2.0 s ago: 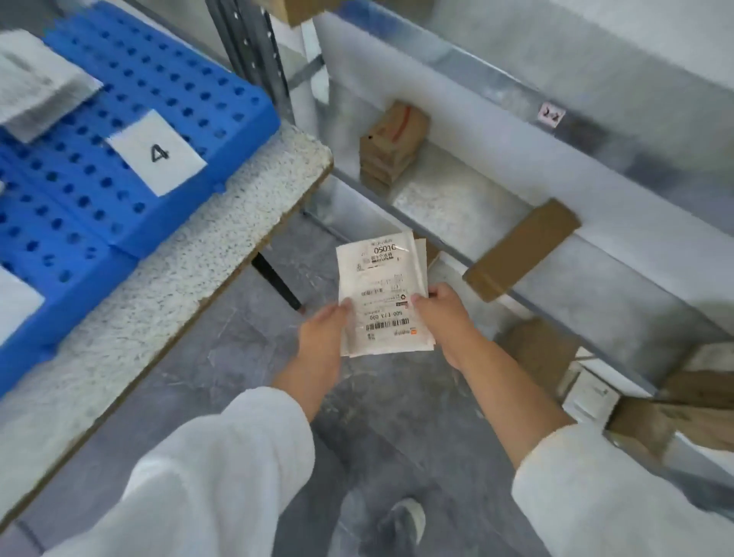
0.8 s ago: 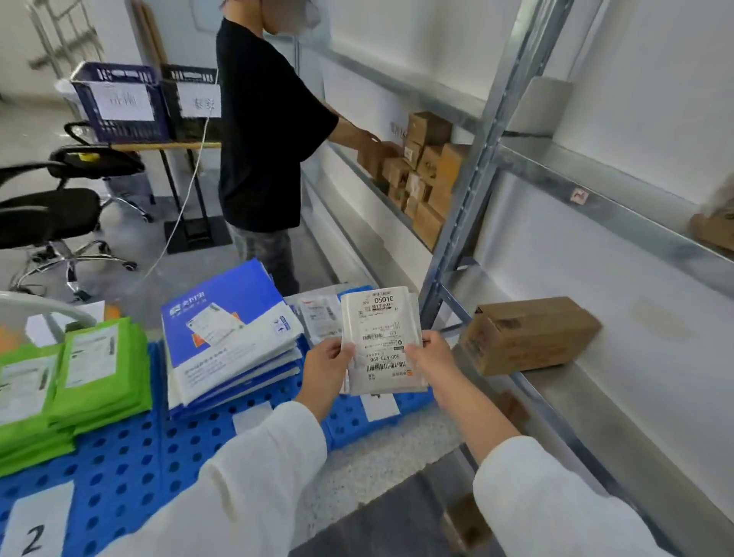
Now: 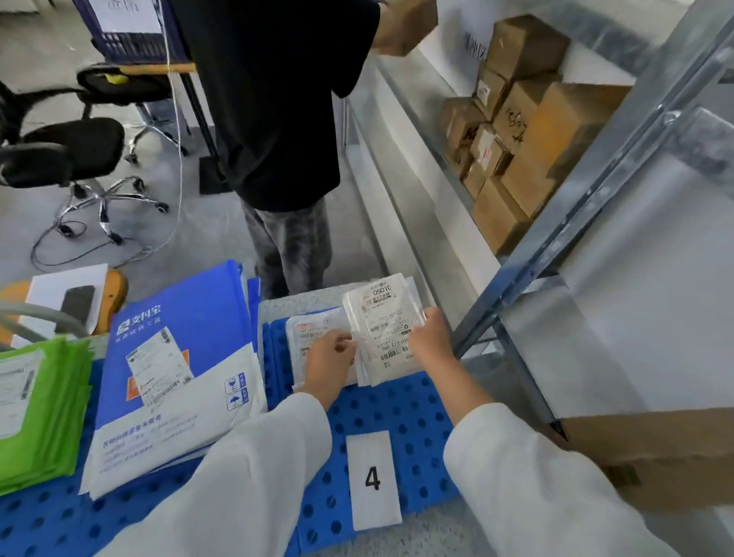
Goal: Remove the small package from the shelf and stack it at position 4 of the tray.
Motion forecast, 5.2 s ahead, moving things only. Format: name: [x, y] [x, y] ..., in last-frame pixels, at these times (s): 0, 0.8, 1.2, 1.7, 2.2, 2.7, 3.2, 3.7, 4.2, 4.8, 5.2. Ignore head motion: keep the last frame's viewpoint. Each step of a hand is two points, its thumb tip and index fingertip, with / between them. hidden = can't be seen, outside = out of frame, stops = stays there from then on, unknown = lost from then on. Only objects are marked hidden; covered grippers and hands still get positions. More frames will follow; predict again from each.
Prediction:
small white mailer packets marked 31050: [385, 328] [372, 340] [368, 341] [365, 358] stops
left hand: [351, 345]/[357, 340] [336, 332]/[338, 333] [344, 319]/[343, 300] [386, 383]/[402, 317] outside unknown
right hand: [423, 329]/[417, 316] [387, 341]/[409, 325] [364, 329]/[381, 299] [420, 415]/[469, 366] unknown

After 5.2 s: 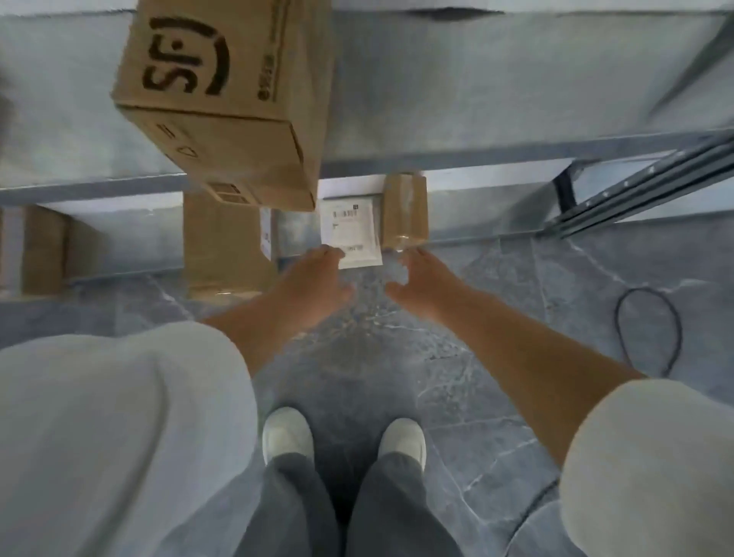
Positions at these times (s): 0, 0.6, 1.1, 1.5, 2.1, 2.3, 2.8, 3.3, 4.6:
small white mailer packets with barcode label: [350, 231] [349, 227] [340, 256] [382, 311] hidden hidden hidden hidden hidden
left hand: [349, 281]/[339, 252] [331, 238]/[319, 236] [323, 256]/[313, 248] [344, 289]/[345, 295] unknown
right hand: [387, 281]/[394, 251] [341, 245]/[376, 223] [349, 263]/[358, 256] [401, 312]/[420, 303] unknown

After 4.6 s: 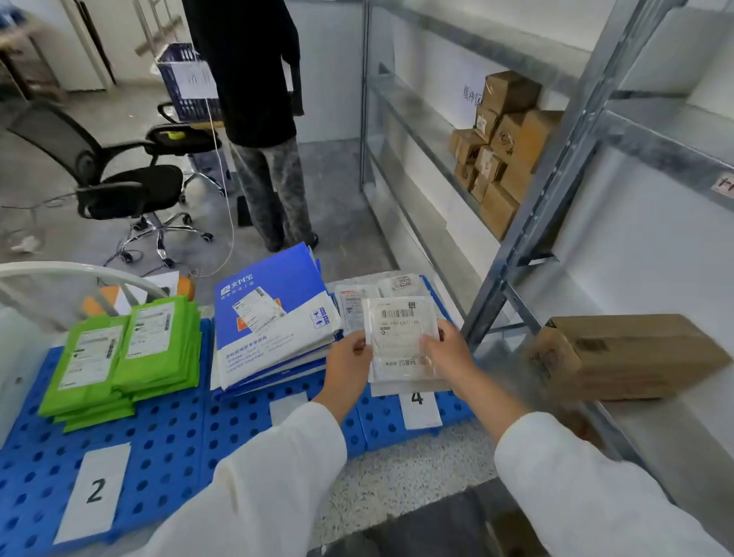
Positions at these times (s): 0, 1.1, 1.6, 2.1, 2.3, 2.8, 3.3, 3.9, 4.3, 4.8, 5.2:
small white mailer packets with barcode label: [404, 343] [375, 301] [379, 312] [381, 302] [375, 303] [368, 299] stops
left hand: [367, 347]/[382, 341] [351, 298]/[347, 300] unknown
right hand: [424, 337]/[422, 324] [416, 290]/[422, 284] [406, 306]/[419, 291] [398, 294]/[398, 295] [391, 296]/[389, 296] [338, 253]/[345, 254] [302, 286]/[320, 277] [291, 292]/[316, 296] [276, 268]/[284, 249] [227, 292]/[233, 262] [162, 317]/[172, 302]

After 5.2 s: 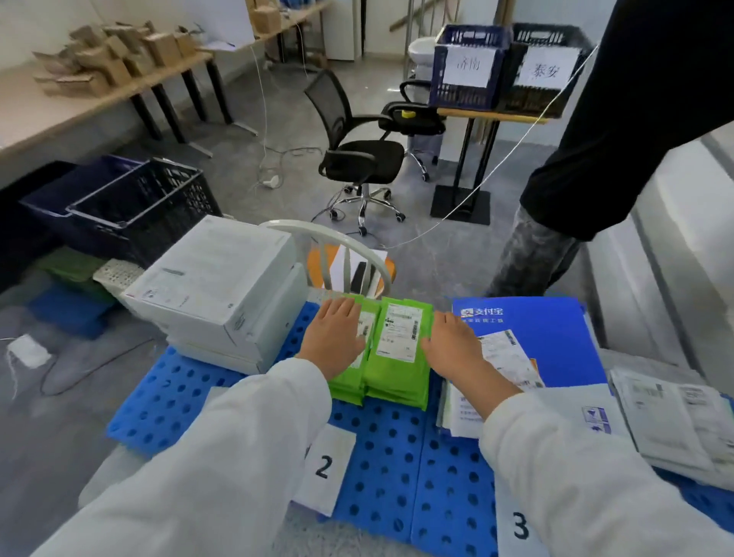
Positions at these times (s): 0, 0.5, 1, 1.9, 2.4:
left hand: [364, 329]/[358, 298] [340, 340]/[332, 327] [344, 320]/[329, 315] [183, 237]/[180, 204] [192, 253]/[181, 249]
right hand: [428, 335]/[436, 320] [397, 339]/[425, 348] [399, 333]/[429, 330] [291, 281]/[297, 286] [269, 279]/[272, 290]

